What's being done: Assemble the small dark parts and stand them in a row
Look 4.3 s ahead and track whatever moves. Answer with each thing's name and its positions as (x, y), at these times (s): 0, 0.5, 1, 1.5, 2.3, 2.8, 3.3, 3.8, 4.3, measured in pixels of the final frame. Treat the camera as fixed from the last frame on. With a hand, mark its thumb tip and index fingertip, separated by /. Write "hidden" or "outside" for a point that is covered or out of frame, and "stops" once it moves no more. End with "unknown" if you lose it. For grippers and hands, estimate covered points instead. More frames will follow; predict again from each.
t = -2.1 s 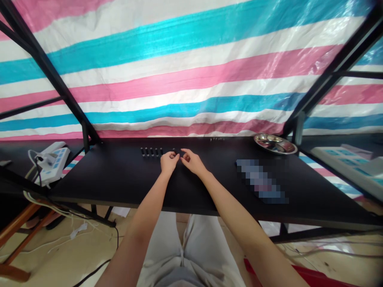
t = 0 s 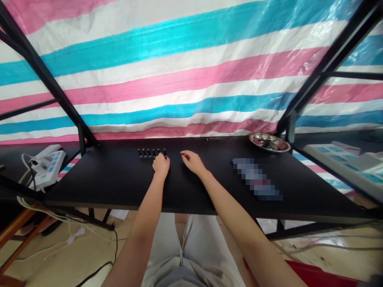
small dark vial with black cap: (165, 152) (164, 153) (164, 153) (164, 153) (164, 153) (172, 153) (180, 152) stops
left hand: (168, 157)/(165, 157) (184, 165)/(185, 159) (184, 166)/(185, 159) (183, 165)/(185, 160) (172, 158)/(170, 148) (166, 154)/(165, 148) (177, 153)/(176, 151) (177, 153)/(177, 152) (175, 152)/(177, 157)
right hand: (183, 157)/(180, 154) (186, 158)/(184, 153) (186, 158)/(184, 153) (189, 158)/(189, 151) (210, 153)/(218, 145) (183, 155)/(181, 149) (187, 150)/(185, 157) stops

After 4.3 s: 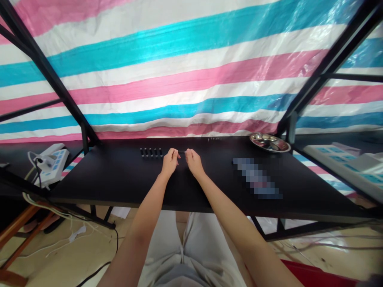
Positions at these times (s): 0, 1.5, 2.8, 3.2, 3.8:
small dark vial with black cap: (182, 151) (178, 153) (179, 156) (189, 144) (192, 139)
right hand: (188, 150)/(187, 158) (183, 154)/(180, 152) (181, 159)/(179, 157) (188, 145)/(189, 145) (192, 140)/(193, 141)

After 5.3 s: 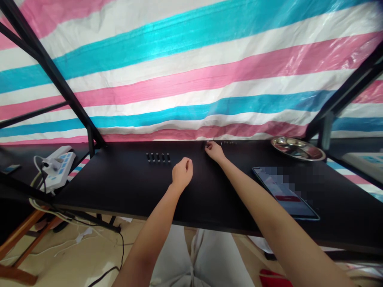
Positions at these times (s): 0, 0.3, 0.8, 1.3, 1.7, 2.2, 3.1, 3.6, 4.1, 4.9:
small dark vial with black cap: (168, 158) (168, 158) (168, 157) (178, 159) (187, 161) (195, 162) (196, 162) (192, 162) (193, 160) (194, 166)
left hand: (190, 161)/(192, 164) (186, 160)/(182, 151) (177, 158)/(166, 151) (180, 159)/(175, 154) (182, 158)/(185, 161) (196, 162)/(194, 162) (191, 160)/(189, 164) (188, 158)/(185, 161) (196, 164)/(192, 163) (193, 164)/(192, 165)
right hand: (207, 149)/(207, 144) (210, 151)/(211, 144) (211, 151)/(209, 146) (211, 153)/(208, 149) (195, 164)/(192, 159) (203, 160)/(198, 157) (202, 164)/(199, 157) (198, 166)/(194, 164) (198, 166)/(197, 164) (195, 170)/(194, 168)

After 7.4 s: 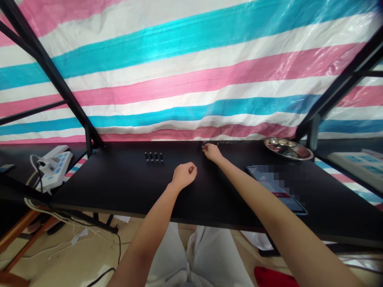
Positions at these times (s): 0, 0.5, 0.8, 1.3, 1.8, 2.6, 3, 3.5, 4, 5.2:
small dark vial with black cap: (161, 157) (161, 157) (161, 157) (161, 157) (161, 157) (171, 157) (191, 156) (191, 158) stops
left hand: (195, 169)/(196, 172) (195, 168)/(196, 171) (194, 168)/(196, 171) (193, 167)/(195, 170) (178, 160)/(162, 149) (175, 154)/(173, 154) (188, 157)/(189, 155) (182, 154)/(182, 153) (192, 159)/(191, 160) (185, 160)/(185, 158)
right hand: (204, 150)/(203, 149) (201, 149)/(203, 150) (201, 149)/(203, 150) (203, 151)/(204, 149) (200, 159)/(198, 159) (194, 164)/(191, 164) (197, 158)/(192, 155) (200, 156)/(196, 155) (197, 158)/(193, 157) (193, 160)/(194, 161)

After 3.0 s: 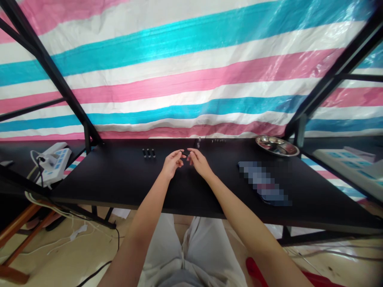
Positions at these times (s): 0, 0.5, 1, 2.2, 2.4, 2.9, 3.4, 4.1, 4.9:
small dark vial with black cap: (185, 151) (186, 153) (185, 153) (187, 155) (195, 146) (195, 146) (197, 146) stops
left hand: (182, 152)/(183, 150) (176, 149)/(177, 149) (186, 154)/(185, 155) (180, 155)/(180, 153) (180, 158)/(182, 155) (182, 159)/(185, 157) (182, 160)/(186, 157) (182, 160)/(185, 158) (172, 156)/(158, 145)
right hand: (190, 153)/(187, 150) (193, 151)/(190, 151) (190, 153)/(187, 153) (187, 155)/(189, 156) (196, 147)/(197, 148) (194, 147)/(195, 147) (197, 149)/(196, 147) (197, 148)/(198, 148) (195, 153)/(194, 152)

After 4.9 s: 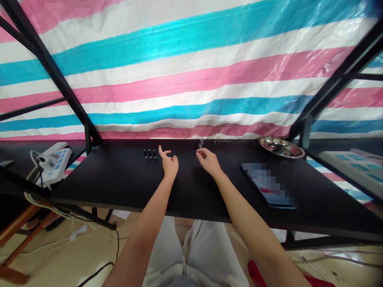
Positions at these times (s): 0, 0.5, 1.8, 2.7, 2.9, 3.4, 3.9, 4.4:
small dark vial with black cap: (154, 154) (154, 154) (187, 155) (187, 155) (187, 156) (187, 156) (187, 155) (186, 161)
left hand: (174, 157)/(160, 146) (167, 156)/(151, 150) (185, 156)/(186, 156) (181, 153)/(181, 154) (181, 153)/(180, 155) (179, 152)/(178, 154) (186, 158)/(185, 158) (185, 156)/(186, 158)
right hand: (198, 155)/(196, 153) (193, 159)/(190, 158) (193, 156)/(189, 156) (195, 156)/(191, 153) (193, 157)/(189, 156) (193, 159)/(191, 158) (189, 160)/(188, 158) (187, 166)/(186, 164)

